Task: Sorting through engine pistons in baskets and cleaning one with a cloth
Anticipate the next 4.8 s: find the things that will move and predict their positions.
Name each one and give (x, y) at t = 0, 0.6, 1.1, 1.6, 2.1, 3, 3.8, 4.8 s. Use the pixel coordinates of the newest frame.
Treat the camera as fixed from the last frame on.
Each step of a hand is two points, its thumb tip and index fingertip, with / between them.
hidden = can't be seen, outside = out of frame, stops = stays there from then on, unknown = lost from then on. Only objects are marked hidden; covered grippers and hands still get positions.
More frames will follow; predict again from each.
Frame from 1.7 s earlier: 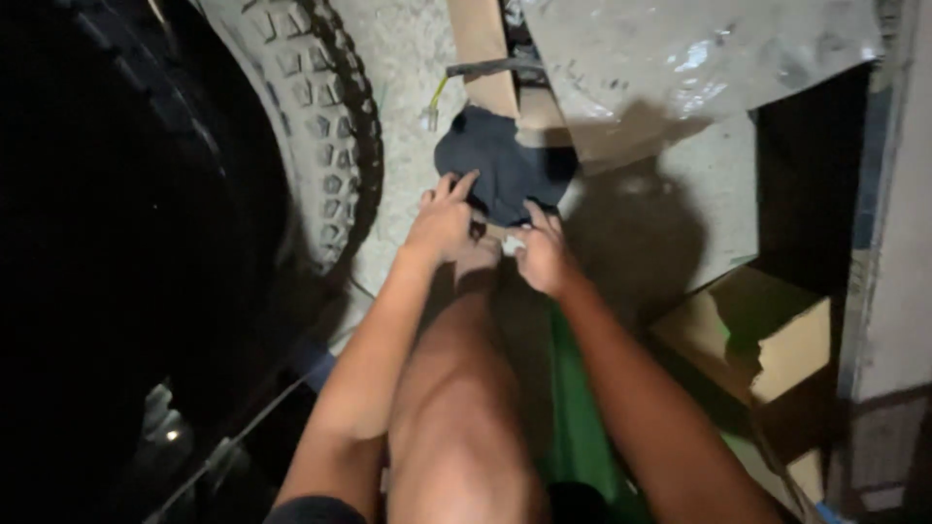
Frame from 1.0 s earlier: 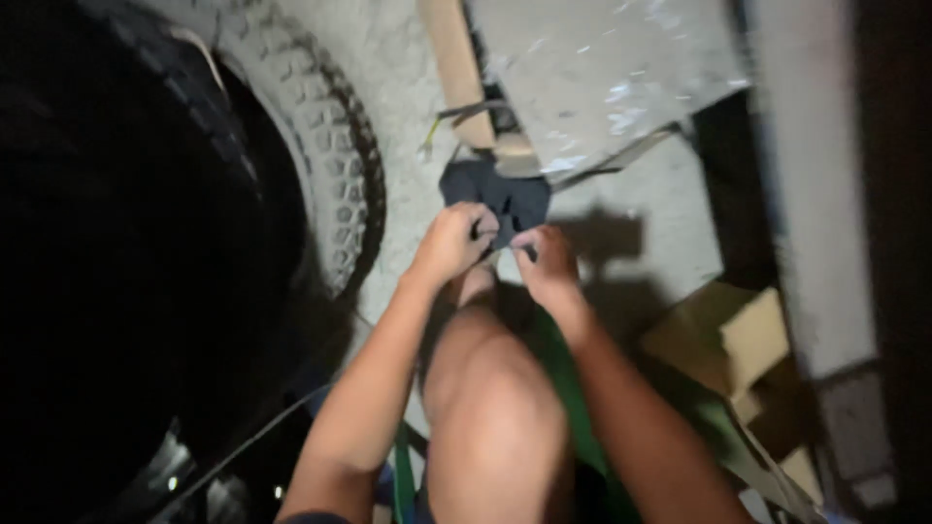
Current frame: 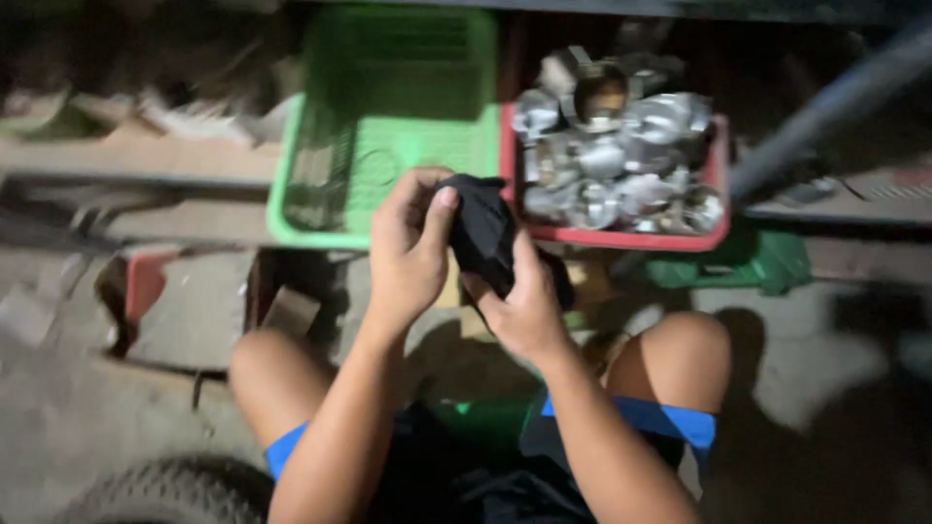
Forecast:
dark grey cloth: (488, 233) (709, 256) (797, 248) (812, 245) (840, 271) (594, 255) (519, 209) (555, 217)
silver engine piston: hidden (923, 209) (923, 209) (914, 154) outside (575, 157) (464, 187) (465, 175)
left hand: (449, 194)/(463, 185) (690, 237)/(696, 226) (788, 238)/(789, 215) (797, 229)/(809, 197) (826, 246)/(865, 181) (569, 213)/(541, 137) (519, 239)/(496, 179) (506, 217)/(481, 164)
right hand: (464, 282)/(490, 214) (705, 269)/(744, 237) (841, 242)/(834, 224) (851, 204)/(881, 178) (889, 246)/(896, 223) (630, 209)/(598, 198) (505, 178)/(504, 168) (548, 179)/(548, 153)

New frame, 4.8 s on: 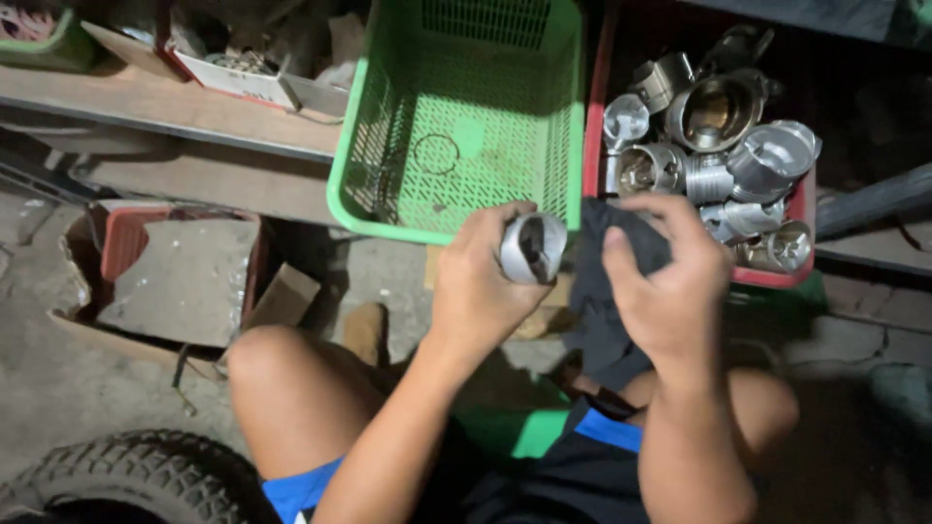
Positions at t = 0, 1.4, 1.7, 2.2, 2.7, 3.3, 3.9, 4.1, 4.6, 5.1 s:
dark grey cloth: (612, 284) (584, 282) (567, 292) (566, 292) (574, 321) (569, 320) (584, 277) (577, 275) (591, 290) (584, 280)
silver engine piston: (533, 249) (524, 247) (519, 247) (507, 260) (502, 270) (501, 267) (505, 264) (508, 269) (507, 270) (506, 260)
left hand: (547, 272)/(527, 211) (546, 287)/(504, 220) (551, 284)/(506, 219) (544, 292)/(510, 234) (545, 333)/(543, 230) (532, 318)/(538, 232) (521, 269)/(524, 233) (530, 275)/(530, 240) (521, 271)/(529, 240) (518, 256)/(530, 230)
right hand: (607, 239)/(611, 209) (565, 239)/(584, 218) (570, 242)/(558, 218) (560, 263)/(574, 219) (556, 283)/(554, 260) (555, 288)/(560, 266) (557, 242)/(578, 230) (553, 241)/(565, 224) (559, 248)/(585, 243) (558, 243)/(573, 235)

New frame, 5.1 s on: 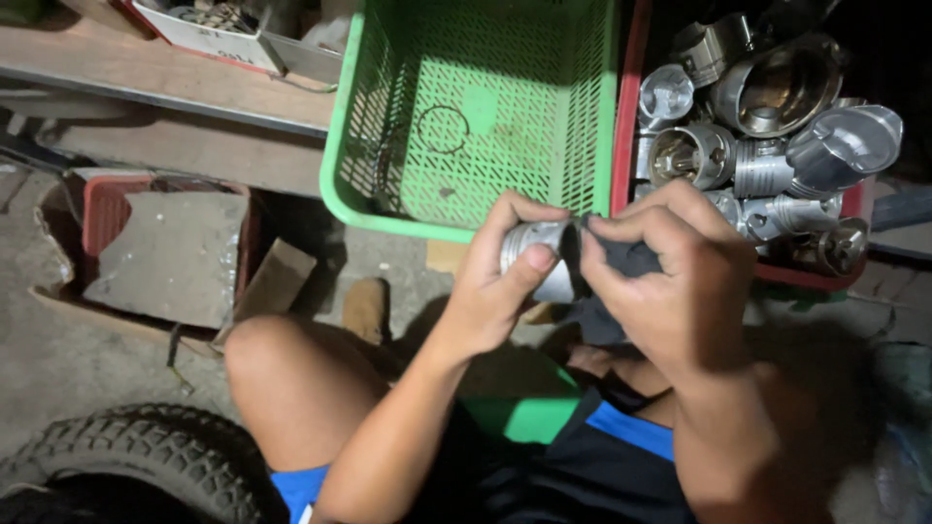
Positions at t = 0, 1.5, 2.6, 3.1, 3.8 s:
dark grey cloth: (619, 277) (605, 277) (616, 264) (613, 296) (609, 298)
silver engine piston: (540, 261) (560, 234) stops
left hand: (548, 252)/(558, 220) (575, 258)/(565, 192) (562, 249)/(562, 187) stops
right hand: (589, 235)/(607, 227) (586, 215)/(595, 195) (594, 209)/(596, 190) (605, 225)/(604, 199) (608, 222)/(610, 201)

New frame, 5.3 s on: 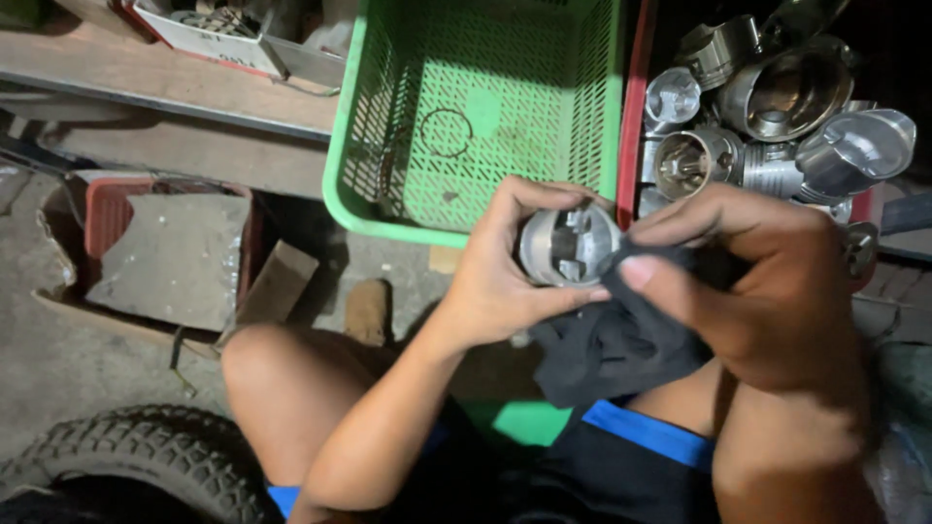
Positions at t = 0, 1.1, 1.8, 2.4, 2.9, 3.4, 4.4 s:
dark grey cloth: (619, 335) (607, 332) (601, 330) (577, 321) (578, 329) (573, 324) (550, 289)
silver engine piston: (568, 245) (574, 266) (572, 241) (571, 247) (569, 246) (576, 250) (491, 302)
left hand: (600, 299)/(565, 205) (603, 294)/(606, 218) (574, 288)/(586, 191) (567, 280)/(590, 199) (566, 274)/(587, 198) (579, 276)/(590, 208) (550, 351)/(495, 228)
right hand: (640, 284)/(642, 255) (577, 282)/(581, 261) (601, 281)/(604, 236) (566, 271)/(571, 252) (565, 267)/(567, 251) (572, 263)/(575, 250) (568, 243)/(551, 216)

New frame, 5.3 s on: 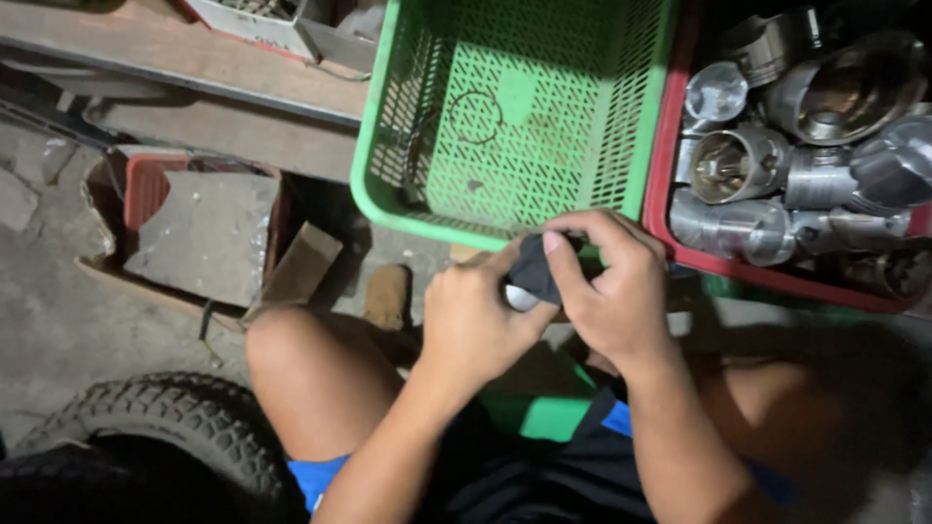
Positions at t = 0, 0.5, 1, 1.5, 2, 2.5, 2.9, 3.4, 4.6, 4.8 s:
dark grey cloth: (542, 269) (490, 281) (488, 288) (515, 294) (519, 282) (543, 287) (639, 303) (710, 328) (560, 282) (559, 288)
silver engine piston: (521, 291) (468, 303) (483, 333) (492, 311) (495, 302) (510, 305) (582, 307) (641, 331) (512, 265) (501, 252)
thin dark piston ring: (475, 116) (475, 116) (475, 116) hidden hidden hidden (651, 82) hidden hidden hidden
short wires with white connector: (415, 141) (415, 141) (415, 141) (415, 141) (413, 168) (419, 138) (667, 115) (713, 156) hidden hidden
left hand: (552, 300)/(527, 251) (491, 316)/(469, 254) (475, 339)/(449, 318) (487, 338)/(479, 290) (491, 324)/(486, 280) (517, 328)/(508, 281) (612, 330)/(607, 282) (677, 360)/(669, 314) (537, 309)/(475, 205) (529, 307)/(487, 205)
right hand: (555, 238)/(545, 232) (489, 217)/(491, 239) (462, 201)/(466, 175) (462, 186)/(460, 174) (407, 185)/(415, 166) (420, 146)/(417, 120) (672, 147)/(678, 102) (711, 189)/(714, 175) (567, 267)/(557, 205) (566, 250)/(566, 215)

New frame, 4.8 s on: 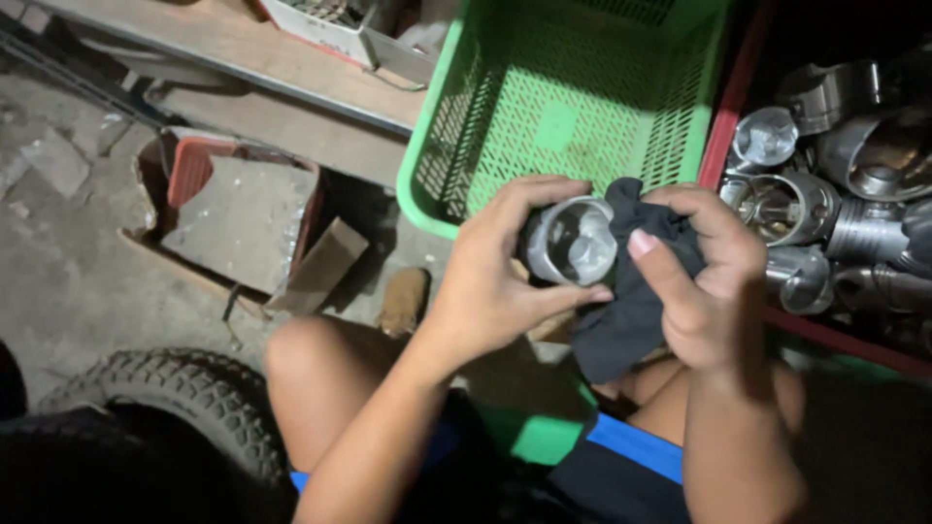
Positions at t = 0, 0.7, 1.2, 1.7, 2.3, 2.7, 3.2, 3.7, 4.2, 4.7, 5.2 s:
dark grey cloth: (629, 284) (615, 272) (663, 294) (774, 318) (836, 305) (638, 294) (589, 314) (678, 202) (517, 189) (467, 287) (406, 240)
silver engine piston: (571, 242) (568, 218) (619, 239) (769, 227) stops
green plastic basket: (558, 116) (558, 116) (558, 116) (558, 116) (558, 116) (558, 116) (573, 126) (517, 183) (530, 161) (527, 165) (516, 185)
left hand: (605, 299)/(577, 189) (602, 269)/(581, 156) (662, 276)/(654, 171) (800, 264)/(829, 180) (737, 268)/(755, 185) (560, 253)/(541, 239) (482, 220)/(463, 203) (381, 249)/(367, 205) (371, 209)/(354, 140) (339, 180)/(350, 159) (340, 203)/(334, 168)
right hand: (642, 246)/(646, 210) (614, 263)/(611, 190) (633, 285)/(654, 244) (774, 276)/(818, 248) (841, 276)/(922, 234) (631, 263)/(649, 223) (562, 300)/(573, 256) (835, 194)/(816, 132) (489, 189)/(522, 129) (425, 252)/(412, 240) (385, 225)/(374, 169)

